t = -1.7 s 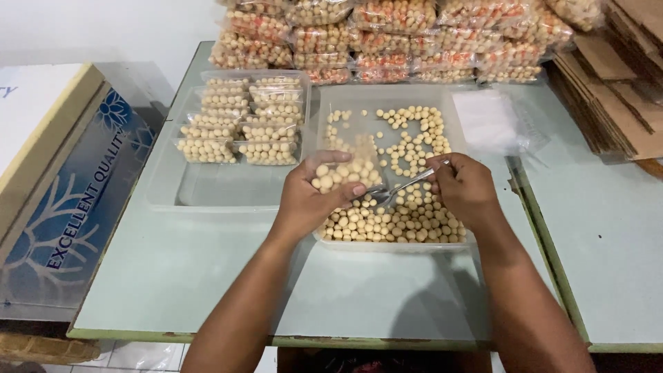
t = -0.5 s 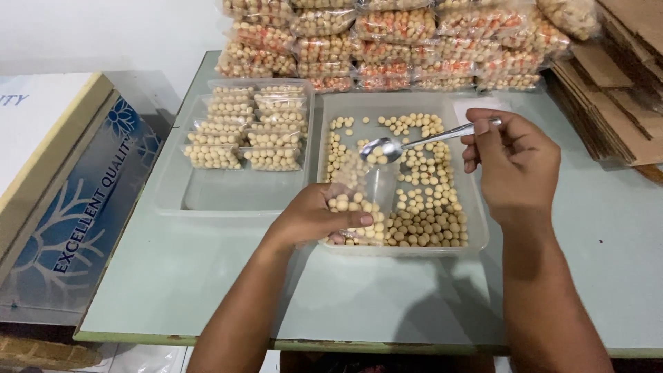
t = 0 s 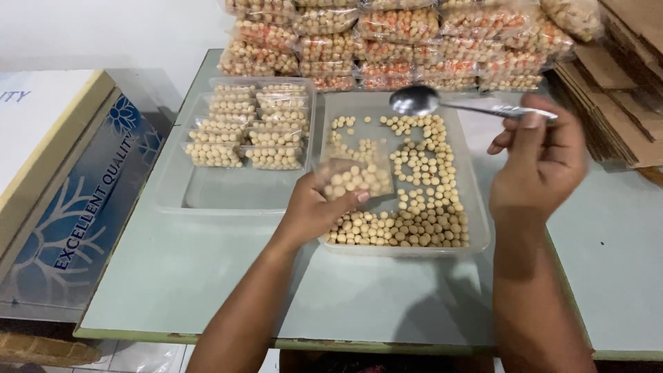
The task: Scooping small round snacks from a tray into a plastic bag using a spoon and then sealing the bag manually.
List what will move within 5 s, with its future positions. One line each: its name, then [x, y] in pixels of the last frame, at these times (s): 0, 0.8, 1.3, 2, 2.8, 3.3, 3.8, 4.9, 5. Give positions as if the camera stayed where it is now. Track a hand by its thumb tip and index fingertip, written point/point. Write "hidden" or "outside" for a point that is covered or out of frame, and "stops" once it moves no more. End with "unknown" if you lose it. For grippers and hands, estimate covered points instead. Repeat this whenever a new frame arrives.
metal spoon: [466, 108] [400, 178] [397, 183] [397, 186] [398, 189] [404, 180] [429, 149] [449, 131] [429, 151]
clear plastic bag of round snacks: [356, 178] [346, 172] [346, 174] [347, 174] [347, 175] [350, 180] [359, 203] [353, 180] [349, 176]
left hand: [364, 199]/[358, 173] [363, 191]/[348, 163] [363, 190]/[348, 163] [364, 192]/[350, 164] [362, 193]/[348, 164] [363, 195]/[353, 173] [367, 219]/[358, 205] [361, 203]/[351, 168] [368, 198]/[350, 159]
right hand: [537, 113]/[527, 102] [430, 164]/[422, 162] [427, 169]/[419, 167] [426, 170]/[419, 172] [427, 172]/[421, 173] [437, 164]/[427, 164] [482, 141]/[467, 138] [507, 139]/[498, 131] [475, 147]/[467, 140]

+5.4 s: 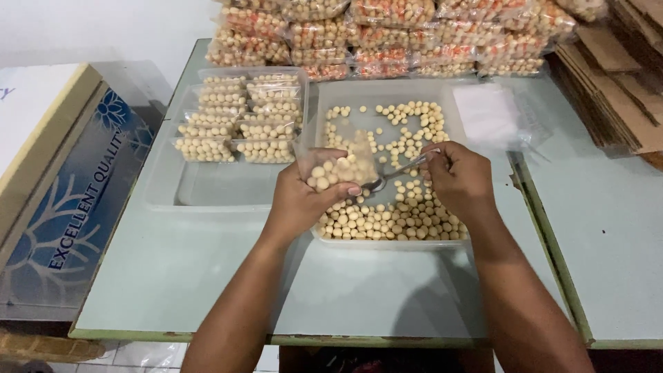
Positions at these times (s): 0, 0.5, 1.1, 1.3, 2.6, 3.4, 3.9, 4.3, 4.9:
metal spoon: [400, 171] [409, 173] [398, 181] [399, 181] [426, 119] [425, 129] [396, 176] [393, 186] [404, 173]
clear plastic bag of round snacks: [339, 168] [339, 170] [341, 173] [341, 172] [355, 197] [349, 172] [340, 167] [340, 169] [342, 177]
left hand: [359, 193]/[343, 156] [359, 191]/[343, 156] [361, 196]/[344, 158] [362, 196]/[346, 159] [362, 212]/[359, 199] [359, 191]/[349, 157] [358, 194]/[346, 156] [357, 190]/[345, 154] [355, 188]/[345, 160]
right hand: [435, 154]/[423, 153] [442, 152]/[432, 151] [431, 155]/[417, 156] [432, 155]/[421, 159] [488, 93]/[470, 90] [479, 112]/[465, 106] [430, 155]/[420, 152] [425, 161]/[417, 162] [438, 153]/[428, 154]

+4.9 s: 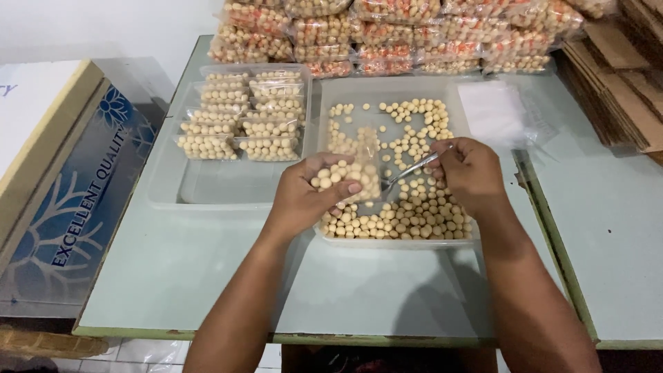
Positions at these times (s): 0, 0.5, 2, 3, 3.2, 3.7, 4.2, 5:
metal spoon: [408, 171] [431, 110] [327, 225] stops
clear plastic bag of round snacks: [347, 175] [355, 184] [342, 164] [387, 166] [389, 165] [389, 168] [391, 166] [386, 172]
left hand: [359, 186]/[349, 157] [362, 193]/[360, 177] [363, 195]/[350, 152] [390, 192]/[384, 165] [387, 189]/[378, 161] [388, 191]/[381, 162] [391, 200]/[380, 162] [391, 193]/[387, 161]
right hand: [443, 151]/[433, 152] [486, 89]/[474, 92] [371, 209]/[393, 200] [406, 182]/[405, 159] [398, 184]/[398, 159] [396, 191]/[399, 156] stops

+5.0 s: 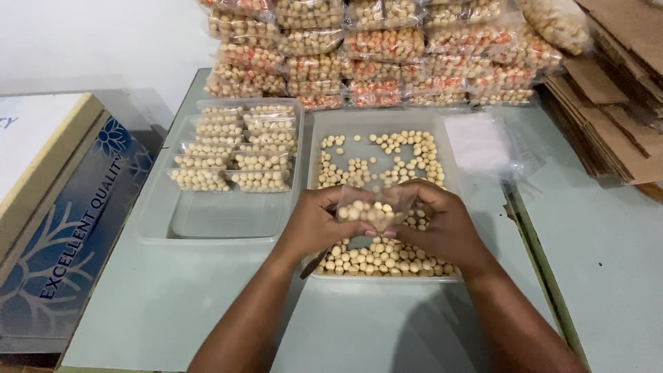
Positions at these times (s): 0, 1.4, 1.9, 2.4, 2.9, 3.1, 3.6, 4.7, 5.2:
clear plastic bag of round snacks: [371, 210] [375, 226] [376, 218] [376, 220] [370, 213] [372, 219] [375, 212] [372, 216] [381, 205]
left hand: [376, 232]/[372, 200] [383, 220]/[384, 211] [371, 210]/[373, 201] [375, 214]/[373, 202] [377, 220]/[372, 200] [385, 219]/[382, 208] [383, 226]/[376, 202] [369, 208]/[367, 208] [362, 199]/[359, 194]
right hand: [383, 232]/[387, 197] [383, 225]/[389, 205] [387, 216]/[389, 203] [389, 213]/[387, 202] [394, 211]/[391, 200] [392, 215]/[392, 205] [398, 206]/[399, 204] [402, 204]/[398, 207] [406, 193]/[405, 202]

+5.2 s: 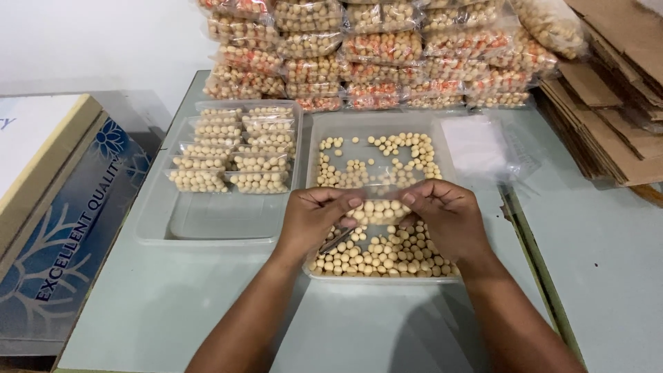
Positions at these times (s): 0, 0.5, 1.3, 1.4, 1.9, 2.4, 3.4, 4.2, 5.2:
clear plastic bag of round snacks: [379, 205] [377, 202] [381, 194] [381, 191] [380, 184] [380, 185] [376, 195] [380, 211] [365, 216]
left hand: [360, 199]/[357, 195] [358, 187]/[357, 193] [356, 189]/[347, 204] [354, 188]/[345, 205] [348, 185]/[340, 203] [348, 185]/[341, 206] [372, 206]/[352, 181] [376, 211]/[371, 193] [366, 193]/[360, 197]
right hand: [404, 193]/[403, 203] [404, 192]/[402, 201] [404, 185]/[410, 199] [404, 188]/[415, 202] [410, 189]/[422, 201] [411, 185]/[425, 205] [391, 213]/[411, 166] [396, 214]/[402, 200] [374, 240]/[372, 214]

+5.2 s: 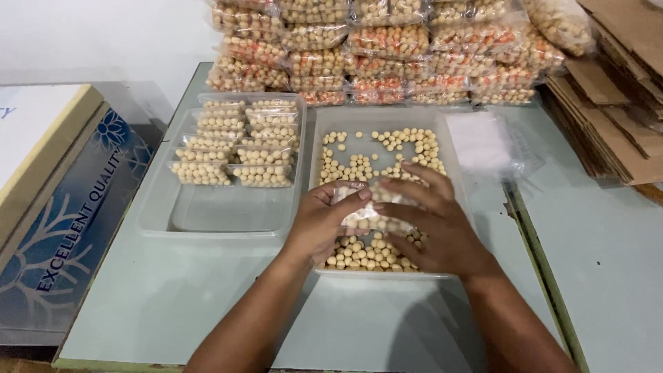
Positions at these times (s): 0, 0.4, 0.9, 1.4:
clear plastic bag of round snacks: [370, 210] [387, 210] [382, 206] [375, 213]
left hand: [371, 188]/[365, 191] [364, 201]/[364, 176] [381, 227]/[374, 196] [374, 221]/[367, 195]
right hand: [379, 235]/[378, 209] [393, 226]/[393, 197] [389, 224]/[387, 199] [386, 230]/[386, 205]

